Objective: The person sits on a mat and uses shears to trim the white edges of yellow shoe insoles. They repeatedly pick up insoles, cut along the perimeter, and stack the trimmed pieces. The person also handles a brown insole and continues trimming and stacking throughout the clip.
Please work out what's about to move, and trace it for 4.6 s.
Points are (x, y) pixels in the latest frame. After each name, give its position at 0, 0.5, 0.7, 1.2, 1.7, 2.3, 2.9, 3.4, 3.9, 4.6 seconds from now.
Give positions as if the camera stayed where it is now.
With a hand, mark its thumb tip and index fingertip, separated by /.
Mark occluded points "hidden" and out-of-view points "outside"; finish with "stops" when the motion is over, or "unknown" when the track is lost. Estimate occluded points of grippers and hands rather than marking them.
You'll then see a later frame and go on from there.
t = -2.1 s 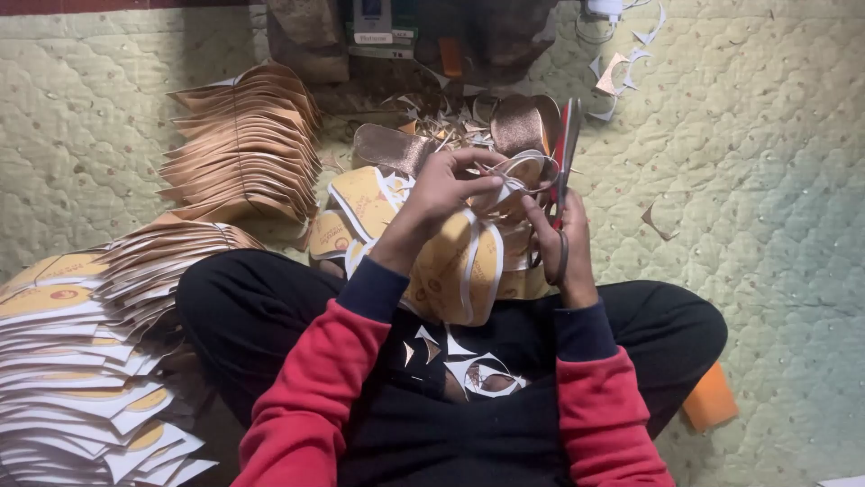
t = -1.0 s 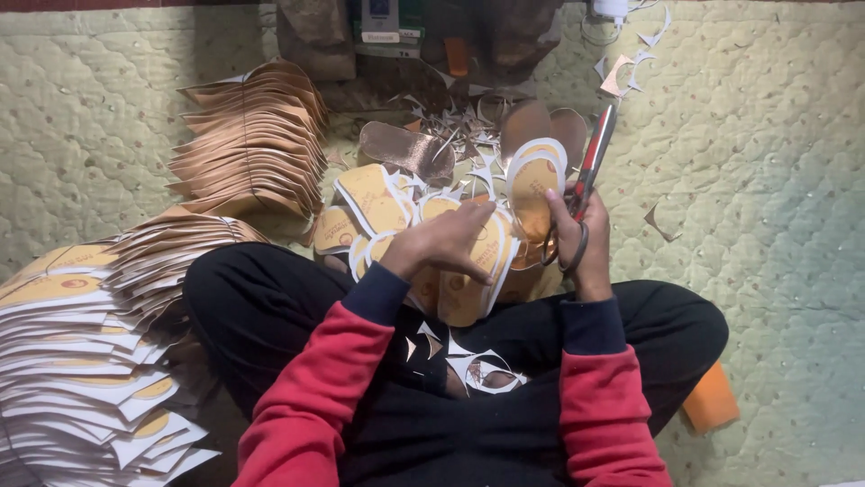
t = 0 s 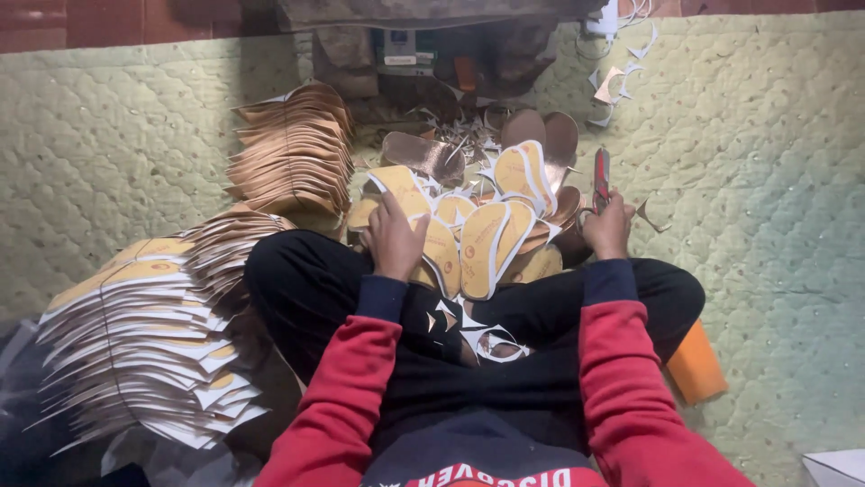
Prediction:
red-handled shears: (600, 193) (597, 215) stops
trimmed yellow insole with bronze back: (422, 157) (453, 117) (441, 137) stops
stack of white-edged yellow insoles: (403, 198) (443, 191) (473, 176) (432, 241) (441, 241) (474, 236) (471, 228) (483, 216) (440, 223) (427, 226)
left hand: (428, 217)/(385, 194) (448, 206)/(445, 199) (458, 217)/(457, 206) (425, 257)/(379, 242) (422, 236)/(409, 218) (390, 192)/(377, 205) (399, 176)/(379, 203) (386, 169)/(382, 172) (410, 225)/(391, 215) (404, 213)/(380, 215)
right hand: (588, 216)/(609, 193) (485, 218)/(502, 190) (473, 206)/(474, 191) (444, 241)/(446, 229) (429, 263)/(450, 241) (479, 239)/(481, 217) (478, 231)/(481, 208) (500, 226)/(495, 210) (443, 220)/(447, 223) (428, 220)/(452, 206)

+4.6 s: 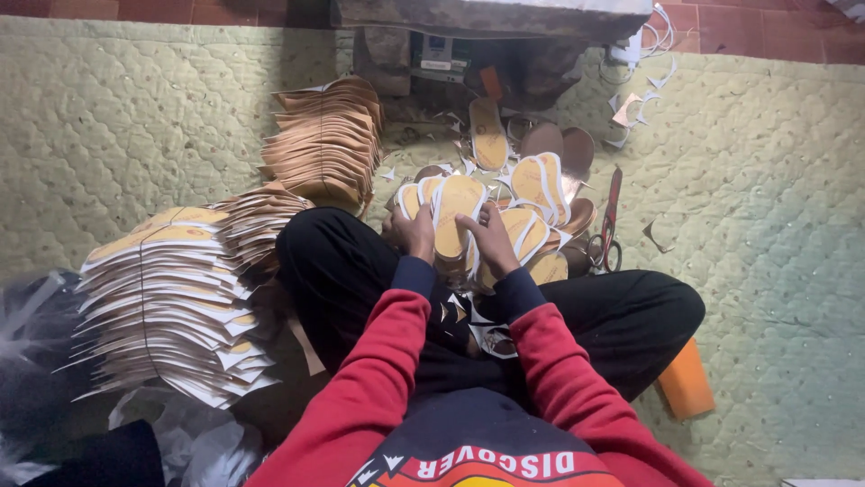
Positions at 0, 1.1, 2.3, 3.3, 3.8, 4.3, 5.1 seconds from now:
stack of white-edged yellow insoles: (453, 216) (464, 213) (481, 200) (493, 213) (489, 228) (494, 227) (494, 214)
left hand: (426, 205)/(402, 206) (482, 216)/(419, 195) (460, 206)/(468, 192) (506, 244)/(461, 177) (451, 192)/(444, 193) (433, 217)/(427, 201) (510, 240)/(459, 194)
right hand: (452, 212)/(474, 202) (479, 218)/(480, 198) (518, 205)/(516, 198) (527, 226)/(531, 180) (476, 248)/(504, 216) (491, 224)/(504, 205) (504, 221)/(509, 192)

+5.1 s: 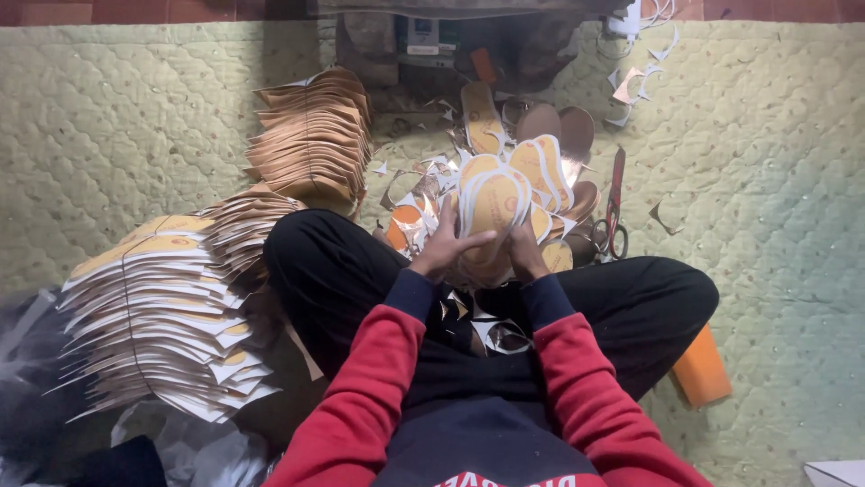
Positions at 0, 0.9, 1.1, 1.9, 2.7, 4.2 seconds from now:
stack of white-edged yellow insoles: (491, 210) (479, 220) (464, 220) (439, 216) (431, 212) (426, 207)
bunch of white-edged yellow insoles: (539, 223) (539, 223) (539, 223) (539, 223) (483, 236) (496, 236)
left hand: (508, 236)/(454, 191) (498, 243)/(461, 195) (484, 229)/(443, 192) (469, 210)/(412, 198) (457, 202)/(429, 201) (456, 200)/(414, 190)
right hand: (502, 216)/(505, 185) (513, 196)/(471, 194) (516, 183)/(486, 189) (456, 214)/(506, 176) (479, 241)/(495, 217) (523, 267)/(495, 249)

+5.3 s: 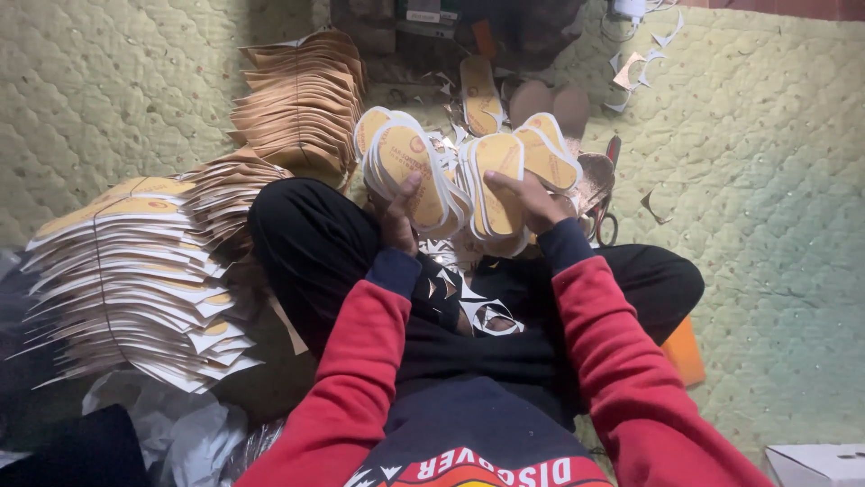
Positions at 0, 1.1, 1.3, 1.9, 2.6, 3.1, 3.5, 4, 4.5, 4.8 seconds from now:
stack of white-edged yellow insoles: (406, 173) (402, 168) (408, 168) (423, 173) (456, 179) (465, 190) (464, 183) (467, 190) (460, 190) (454, 175)
bunch of white-edged yellow insoles: (495, 187) (481, 199) (515, 172) (567, 151) (475, 185) hidden hidden hidden hidden hidden
left hand: (417, 160)/(389, 151) (402, 159)/(386, 149) (411, 164)/(391, 149) (441, 180)/(423, 158) (447, 190)/(412, 148) (469, 183)/(449, 135) (475, 160)/(442, 116) (490, 158)/(453, 148) (486, 193)/(453, 135) (500, 186)/(488, 142)
right hand: (482, 175)/(490, 173) (466, 196)/(478, 196) (507, 171)/(514, 161) (603, 154)/(568, 136) (491, 174)/(475, 173) (490, 203)/(464, 210) (469, 203)/(462, 216) (437, 243)/(451, 253) (456, 252)/(466, 254) (463, 247)/(471, 244)

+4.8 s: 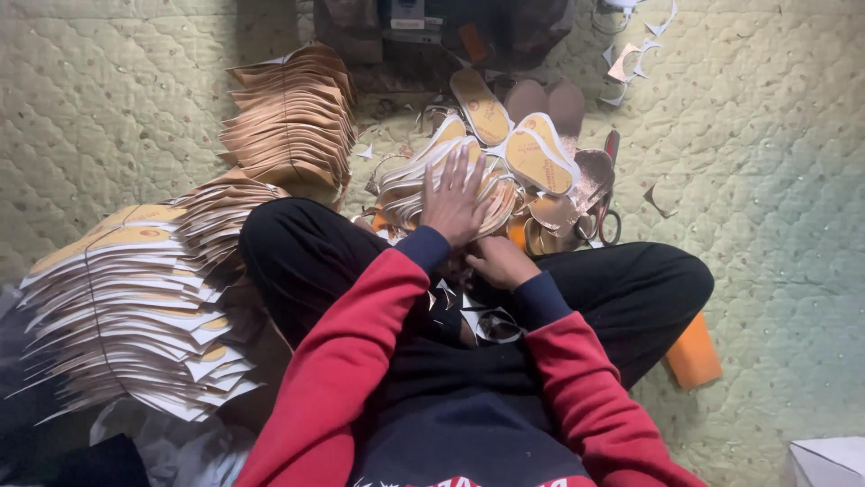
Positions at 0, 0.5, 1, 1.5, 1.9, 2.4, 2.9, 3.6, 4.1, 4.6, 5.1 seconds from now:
thin black string: hidden hidden hidden hidden hidden (486, 169) (483, 233) (486, 212) (491, 205) (498, 183) (476, 196)
left hand: (495, 196)/(480, 152) (494, 195)/(495, 178) (517, 214)/(514, 232) (437, 152)/(442, 147) (386, 126)/(385, 107) (490, 176)/(496, 170) (490, 240)/(485, 218) (484, 216)/(481, 210) (488, 208)/(486, 202) (467, 184)/(469, 191) (461, 152)/(438, 141)
right hand: (462, 259)/(470, 255) (462, 261)/(476, 262) (459, 272)/(462, 265) (450, 263)/(459, 263) (455, 262)/(459, 262) (468, 264)/(471, 260) (487, 254)/(487, 226) (486, 207)/(486, 210) (491, 202)/(496, 196) (541, 177)/(537, 182) (496, 227)/(497, 229)

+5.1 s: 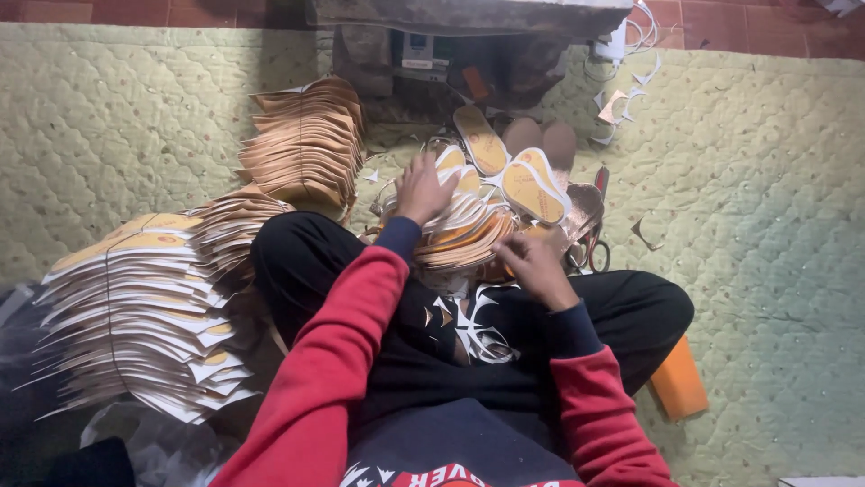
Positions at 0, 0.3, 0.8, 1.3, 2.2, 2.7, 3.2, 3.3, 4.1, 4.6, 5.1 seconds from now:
stack of white-edged yellow insoles: (457, 221) (459, 219) (459, 219) (462, 220) (425, 198) (426, 194) stops
thin black string: (473, 216) hidden hidden hidden hidden hidden (446, 135) (441, 129) (434, 132) (431, 133) (451, 130)
left hand: (461, 176)/(440, 166) (476, 204)/(458, 182) (435, 247)/(441, 179) (465, 196)/(439, 186) (452, 157)/(438, 168) (430, 151)/(424, 165) (423, 155)/(420, 148) (428, 154)/(432, 126) (431, 142)/(430, 119) (426, 135)/(430, 130) (431, 138)/(425, 159)
right hand: (490, 245)/(492, 247) (449, 262)/(470, 287) (447, 256)/(460, 277) (447, 254)/(458, 270) (385, 222)/(391, 253) (389, 224)/(390, 259) (460, 134)/(460, 134) (450, 130)/(451, 128) (434, 138)/(432, 145) (431, 130)/(432, 140) (474, 118)/(479, 146)

